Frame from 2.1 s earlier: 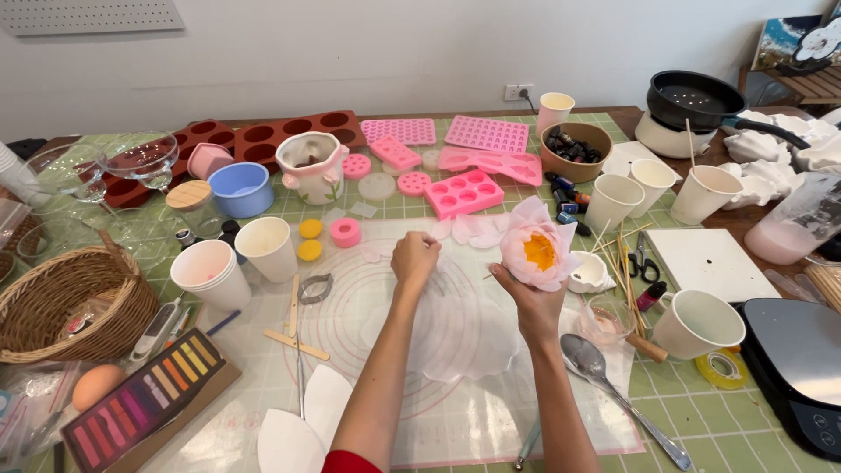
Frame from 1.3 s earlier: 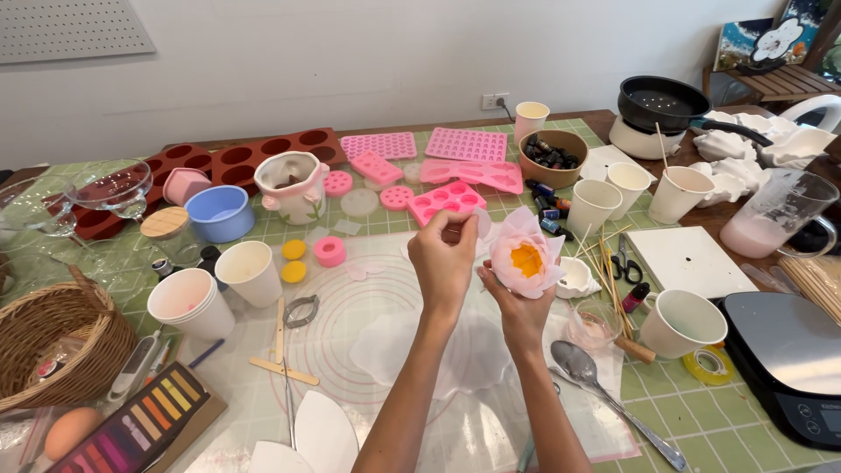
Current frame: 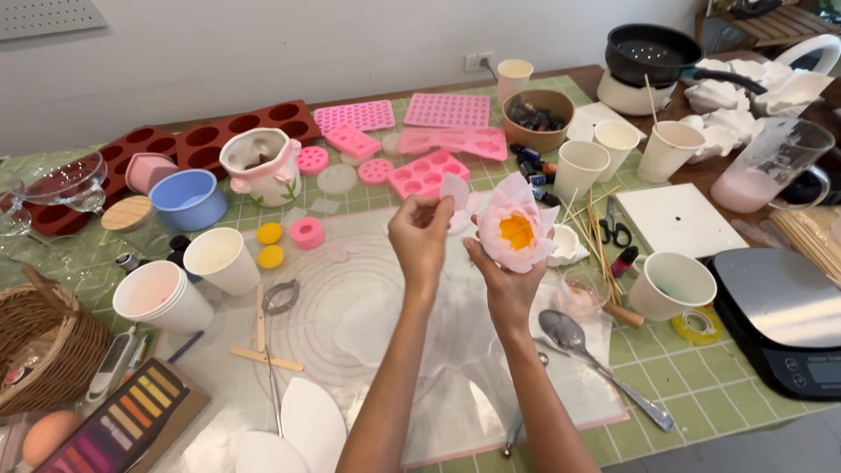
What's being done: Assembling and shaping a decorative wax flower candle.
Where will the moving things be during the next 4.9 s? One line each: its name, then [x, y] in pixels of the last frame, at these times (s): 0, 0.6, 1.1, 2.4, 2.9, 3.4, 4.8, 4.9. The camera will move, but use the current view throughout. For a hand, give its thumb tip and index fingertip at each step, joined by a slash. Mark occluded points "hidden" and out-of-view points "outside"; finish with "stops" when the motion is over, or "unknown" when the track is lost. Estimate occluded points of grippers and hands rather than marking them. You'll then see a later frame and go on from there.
pink wax flower on a stick: [515, 230] [510, 235] [503, 238] [501, 240] [509, 237] [485, 236] [472, 239] [472, 240]
pale pink wax petal: [455, 192] [472, 207] [469, 220] [462, 225] hidden hidden hidden hidden
left hand: [444, 201]/[442, 205] [465, 226]/[460, 218] [460, 231]/[466, 215] [451, 236]/[466, 199] [461, 213]/[487, 187] [457, 184]/[487, 185] [460, 190]/[477, 187] [462, 191]/[478, 186]
right hand: [469, 245]/[505, 215] [468, 250]/[495, 221] [461, 251]/[516, 212] [456, 254]/[500, 215] [463, 246]/[521, 212] [445, 256]/[492, 211] [436, 273]/[474, 215] [437, 273]/[465, 221]

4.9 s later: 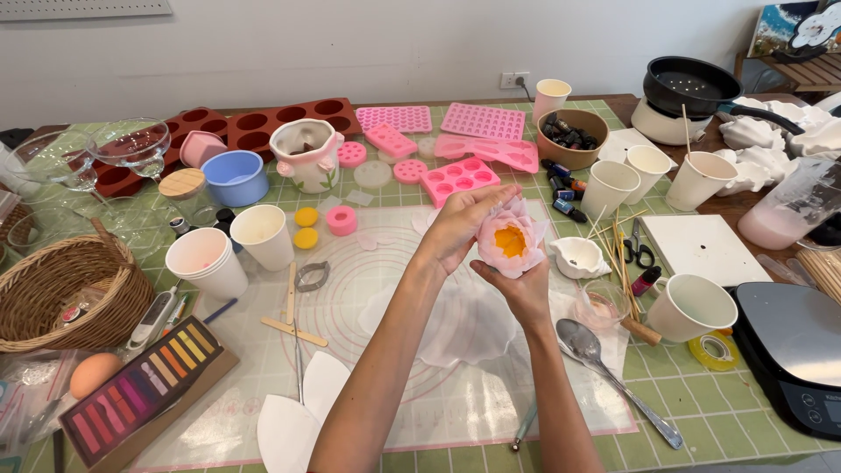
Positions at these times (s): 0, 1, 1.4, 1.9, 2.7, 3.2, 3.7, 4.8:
pink wax flower on a stick: [510, 238] [515, 233] [513, 235] [509, 237] [520, 238] [536, 239] [537, 239] [544, 234]
left hand: [507, 190]/[520, 188] [481, 211]/[481, 211] [468, 218]/[471, 201] [476, 214]/[475, 201] [528, 193]/[530, 183] [478, 203]/[498, 199] [493, 218]/[507, 202] [504, 219]/[511, 200]
right hand: [473, 266]/[505, 220] [475, 257]/[492, 229] [478, 261]/[495, 230] [472, 263]/[497, 229] [478, 262]/[500, 227] [492, 248]/[557, 217] [495, 252]/[542, 221] [504, 254]/[533, 223]

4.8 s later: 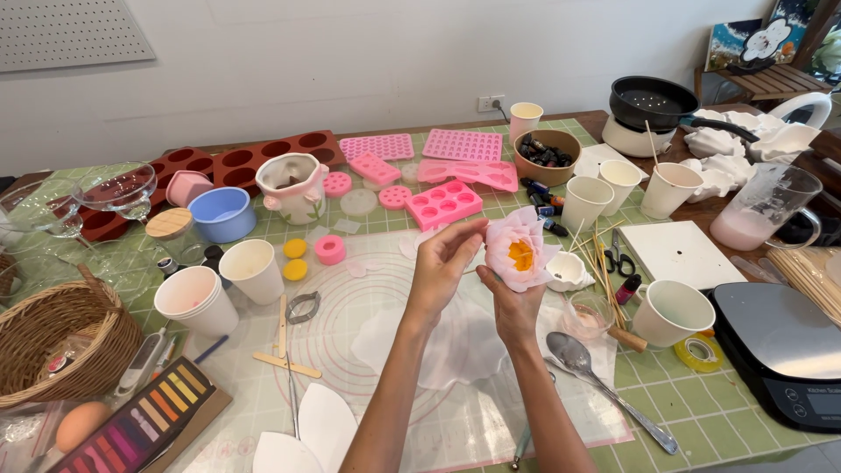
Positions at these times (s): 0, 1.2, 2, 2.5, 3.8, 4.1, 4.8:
pink wax flower on a stick: [518, 251] [545, 248] [525, 247] stops
pale pink wax petal: hidden hidden [470, 217] [518, 204] [511, 208] stops
left hand: [477, 238]/[484, 220] [458, 250]/[449, 247] [465, 218]/[463, 213] [498, 217]/[504, 207] [494, 210]/[507, 206] stops
right hand: [482, 272]/[507, 240] [503, 261]/[536, 231] [487, 265]/[505, 249] [485, 268]/[504, 246] [491, 260]/[506, 241] [488, 261]/[507, 242] [489, 260]/[518, 235]

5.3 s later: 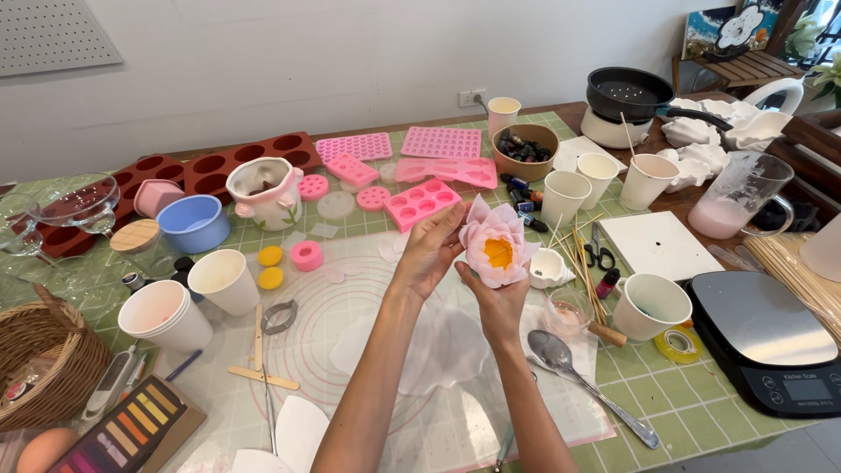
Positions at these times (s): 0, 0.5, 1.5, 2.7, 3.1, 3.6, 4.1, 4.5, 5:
pink wax flower on a stick: [497, 248] [493, 248] [517, 249] [500, 243] [384, 257] [221, 384] [229, 386] stops
left hand: [454, 208]/[474, 204] [491, 209]/[487, 201] [418, 240]/[413, 238] [397, 286]/[389, 245] [339, 310]/[341, 303] [193, 430]/[198, 430] [206, 429]/[206, 427] [203, 430]/[204, 428] [198, 432]/[198, 430]
right hand: [459, 267]/[490, 238] [458, 269]/[486, 238] [474, 260]/[506, 228] [474, 262]/[495, 217] [369, 289]/[343, 240] outside/[382, 440] outside/[421, 397] outside/[422, 398] [433, 466]/[421, 404]

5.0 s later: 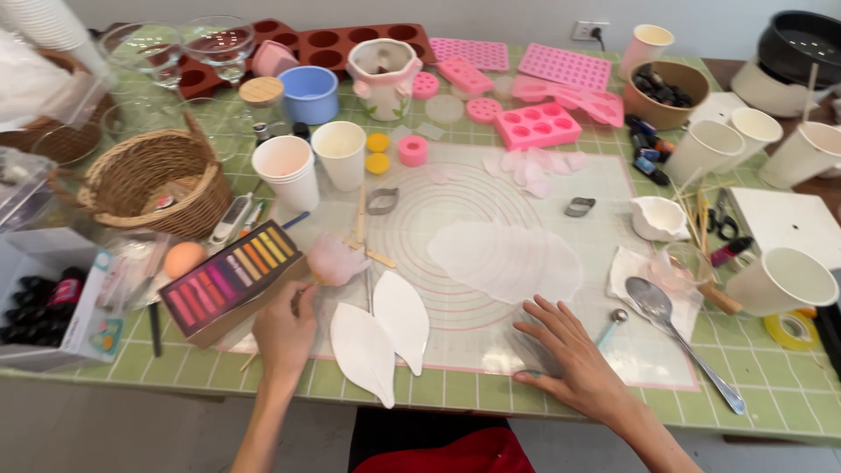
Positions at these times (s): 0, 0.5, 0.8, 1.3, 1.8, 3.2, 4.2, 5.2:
metal petal cutter: [580, 206] [580, 206] [580, 206] [580, 206] [580, 206] [583, 238] [492, 258] [454, 242]
teal ball-tipped modelling tool: [606, 334] [606, 334] [600, 359] [638, 353] [667, 386] [768, 357] stops
white leaf-shaped veining mold: [401, 317] [401, 317] [401, 317] [406, 313] [421, 313] stops
left hand: [309, 288]/[308, 286] [309, 292]/[303, 290] [389, 345]/[374, 322] [423, 358]/[420, 317] [474, 354]/[460, 321] [592, 258]/[596, 228] [491, 243]/[488, 251] [431, 239]/[435, 218]
right hand: [515, 377]/[515, 322] [541, 340]/[535, 307] [567, 360]/[567, 342] [606, 394]/[592, 365] [599, 343]/[593, 327] [727, 348]/[738, 337] [505, 253]/[489, 249] [472, 232]/[440, 228]

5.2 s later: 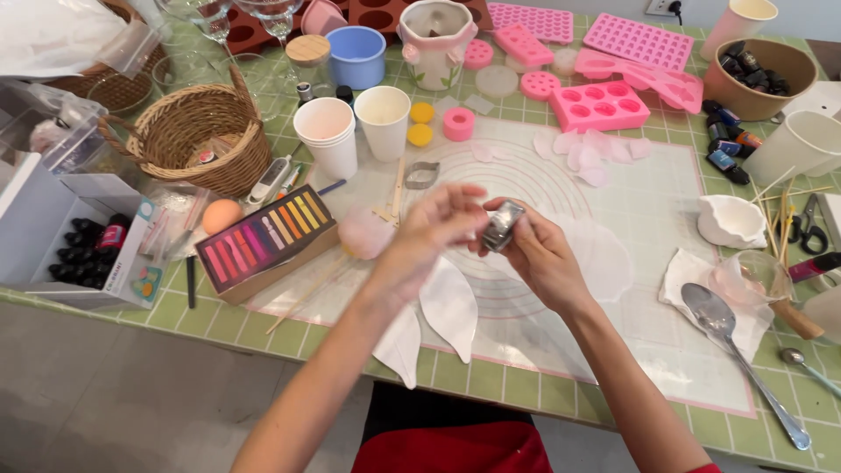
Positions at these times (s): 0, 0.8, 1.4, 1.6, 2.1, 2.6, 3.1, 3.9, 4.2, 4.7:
metal petal cutter: [501, 225] [767, 325] [787, 336] [781, 337] [807, 351] outside outside [708, 294] [567, 231] [490, 186]
left hand: [477, 219]/[484, 198] [738, 342]/[737, 339] [765, 355]/[769, 356] [764, 354]/[764, 357] [797, 338]/[787, 346] [814, 375]/[820, 361] [819, 376]/[822, 387] [709, 363]/[730, 308] [555, 246]/[571, 207] [486, 194]/[488, 179]
right hand: [521, 216]/[487, 208] [773, 318]/[745, 304] [783, 349]/[778, 318] [775, 348]/[777, 322] [819, 357]/[801, 329] outside outside/[831, 353] [721, 324]/[706, 312] [587, 242]/[572, 232] [622, 219]/[601, 217]

